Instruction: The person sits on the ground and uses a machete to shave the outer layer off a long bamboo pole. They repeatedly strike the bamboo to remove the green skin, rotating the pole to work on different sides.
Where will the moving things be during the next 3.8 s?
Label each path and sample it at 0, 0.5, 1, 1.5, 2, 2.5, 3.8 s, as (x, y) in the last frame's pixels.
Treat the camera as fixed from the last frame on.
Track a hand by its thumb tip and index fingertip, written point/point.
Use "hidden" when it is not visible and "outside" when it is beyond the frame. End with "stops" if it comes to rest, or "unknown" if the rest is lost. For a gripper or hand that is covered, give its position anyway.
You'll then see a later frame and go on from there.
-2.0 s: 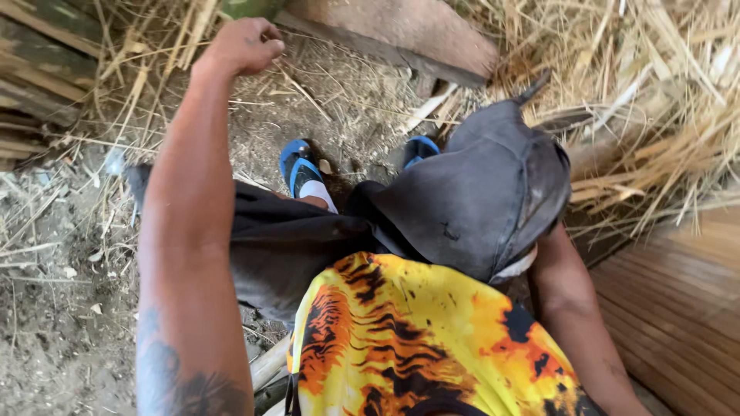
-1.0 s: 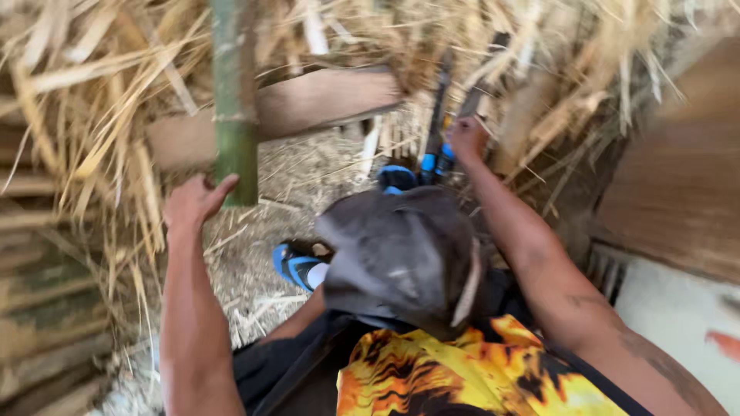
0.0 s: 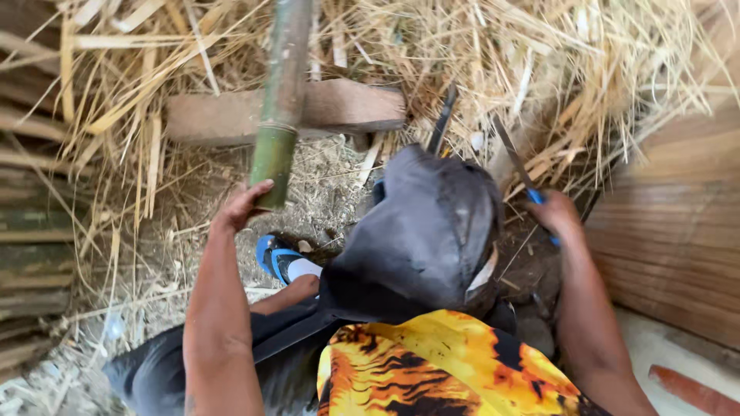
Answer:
green bamboo pole: (281, 102) (348, 157) (338, 154) (357, 161) (359, 161) (358, 157) (358, 152)
broad machete with blue handle: (523, 173) (611, 100) (323, 173) (348, 164) (344, 166) (307, 191) (330, 146)
left hand: (269, 184)/(270, 180) (353, 251)/(315, 213) (362, 237)/(315, 201) (372, 243)/(336, 211) (357, 242)/(335, 208) (345, 234)/(344, 219) (355, 228)/(344, 218)
right hand: (523, 203)/(531, 200) (620, 117)/(640, 119) (402, 161)/(413, 143) (409, 160)/(418, 142) (408, 160)/(417, 145) (395, 180)/(397, 170) (418, 141)/(418, 136)

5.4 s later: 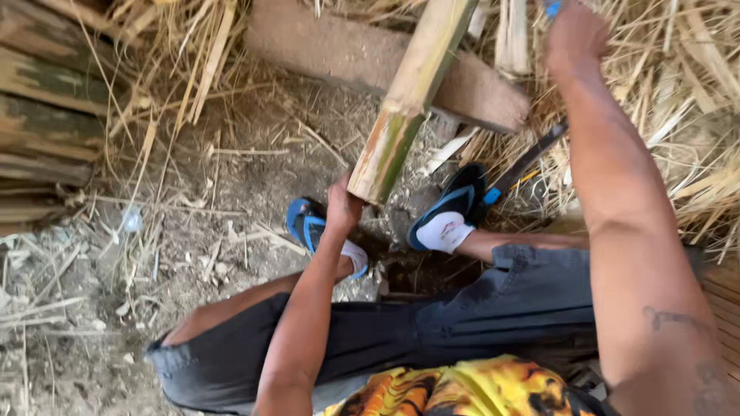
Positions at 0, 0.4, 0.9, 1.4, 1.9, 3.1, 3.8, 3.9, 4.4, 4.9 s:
green bamboo pole: (410, 95) (404, 80) (412, 86) (403, 111) (405, 111) (397, 112) (407, 113) (409, 115) (409, 118) (409, 122)
broad machete with blue handle: (552, 7) (538, 21) (521, 38) (388, 126) (373, 163) (373, 113) (398, 100) (370, 165) (474, 65) (399, 116)
right hand: (548, 24)/(557, 28) outside (525, 97)/(549, 87) (428, 165)/(451, 156) (417, 155)/(442, 143) (420, 162)/(437, 153) (435, 138)/(460, 134) (416, 181)/(442, 166) (482, 86)/(499, 102) (444, 162)/(459, 153)

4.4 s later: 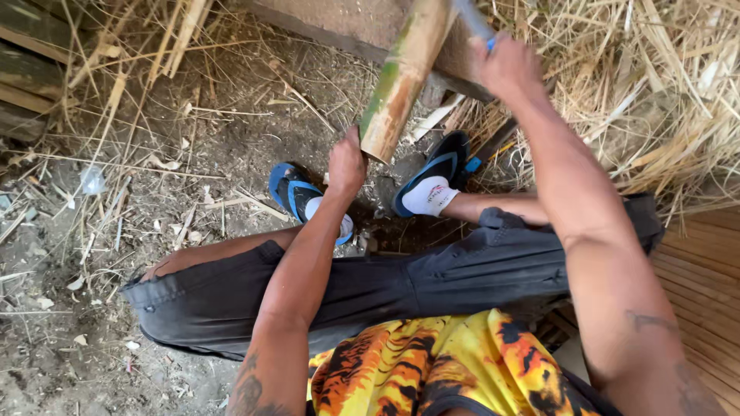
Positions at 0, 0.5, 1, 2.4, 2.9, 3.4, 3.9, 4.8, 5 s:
broad machete with blue handle: (472, 18) (396, 65) (357, 120) (399, 41) (438, 50) (436, 36) (375, 91) (433, 53) (385, 79)
right hand: (479, 40)/(492, 59) (437, 116)/(451, 107) (433, 124)/(434, 110) (453, 88)/(455, 80) (467, 99)/(473, 86) (467, 76)/(466, 58) (454, 118)/(449, 110) (461, 104)/(470, 91) (448, 125)/(446, 119)

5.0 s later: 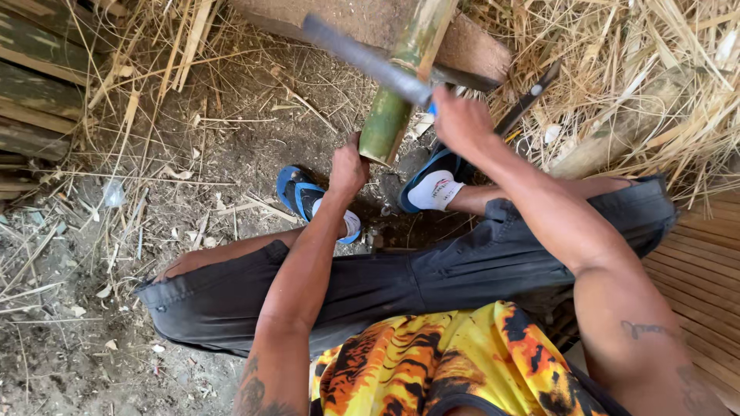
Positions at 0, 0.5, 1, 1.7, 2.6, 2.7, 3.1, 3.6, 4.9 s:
broad machete with blue handle: (382, 72) (361, 125) (360, 122) (453, 33) (428, 43) (473, 37) (375, 82) (366, 99) (381, 81)
left hand: (362, 155)/(363, 135) (370, 152)/(363, 133) (371, 151)/(367, 132) (371, 148)/(368, 128) (374, 147)/(376, 130) (366, 152)/(367, 127) (364, 153)/(363, 132) (368, 152)/(361, 125) (366, 146)/(363, 121)
right hand: (448, 114)/(445, 107) (438, 123)/(441, 123) (438, 126)/(438, 126) (482, 73)/(484, 63) (475, 89)/(475, 79) (489, 84)/(493, 72) (437, 130)/(436, 120) (444, 109)/(439, 103) (463, 117)/(454, 112)

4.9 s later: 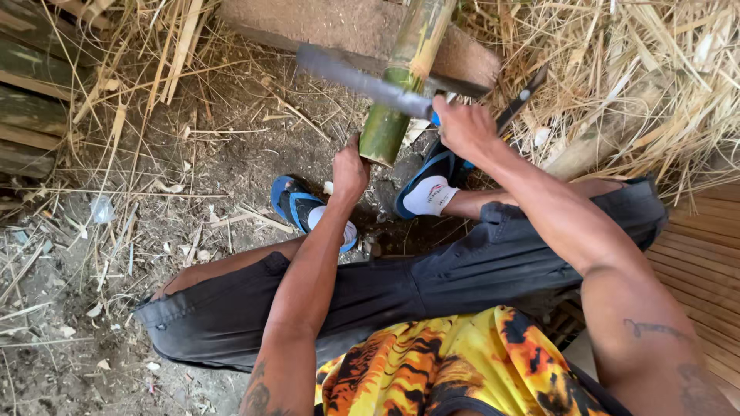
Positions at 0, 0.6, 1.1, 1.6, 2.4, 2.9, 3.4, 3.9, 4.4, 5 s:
green bamboo pole: (405, 74) (398, 76) (396, 75) (396, 83) (389, 82) (392, 83) (396, 83) stops
broad machete with blue handle: (376, 89) (451, 36) (340, 143) (400, 46) (364, 86) (413, 56) (379, 72) (374, 85) (404, 61) (416, 46)
left hand: (364, 153)/(360, 129) (355, 159)/(352, 132) (358, 157)/(351, 137) (364, 155)/(354, 138) (361, 155)/(355, 140) (360, 155)/(353, 136) (352, 156)/(351, 139) (354, 155)/(353, 137) (369, 159)/(375, 138) (370, 159)/(372, 141)
right hand: (459, 120)/(449, 116) (475, 83)/(480, 57) (418, 135)/(418, 132) (454, 86)/(451, 77) (435, 111)/(434, 103) (442, 103)/(444, 90) (442, 116)/(439, 106) (455, 101)/(449, 98) (456, 114)/(454, 106) (468, 88)/(465, 80)

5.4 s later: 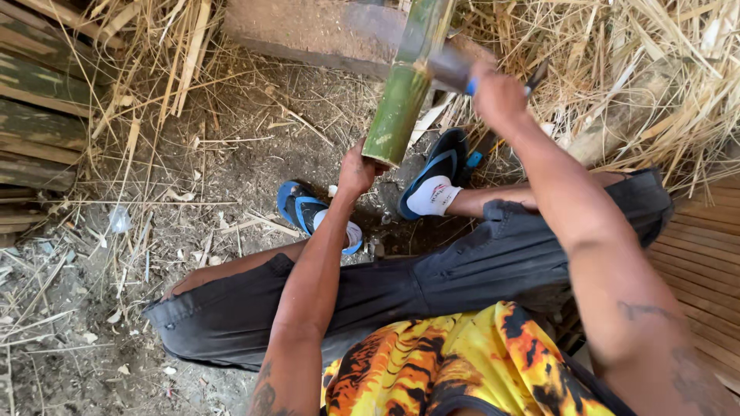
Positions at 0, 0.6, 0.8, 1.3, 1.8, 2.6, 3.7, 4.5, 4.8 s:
green bamboo pole: (408, 76) (415, 75) (416, 78) (413, 78) (418, 75) (421, 79) (422, 92) (431, 90) (430, 88)
broad machete with blue handle: (419, 49) (371, 134) (425, 39) (422, 50) (374, 113) (399, 93) (491, 39) (422, 64) (496, 32)
left hand: (377, 158)/(378, 143) (386, 157)/(379, 136) (384, 158)/(378, 134) (385, 158)/(377, 139) (385, 158)/(387, 147) (392, 164)/(384, 146) (384, 161)/(384, 147) stops
right hand: (489, 90)/(486, 85) (449, 121)/(448, 122) (483, 90)/(477, 71) (478, 99)/(475, 93) (453, 131)/(450, 126) (485, 106)/(478, 104) (505, 73)/(512, 50) (490, 90)/(484, 82) (521, 75)/(519, 57)

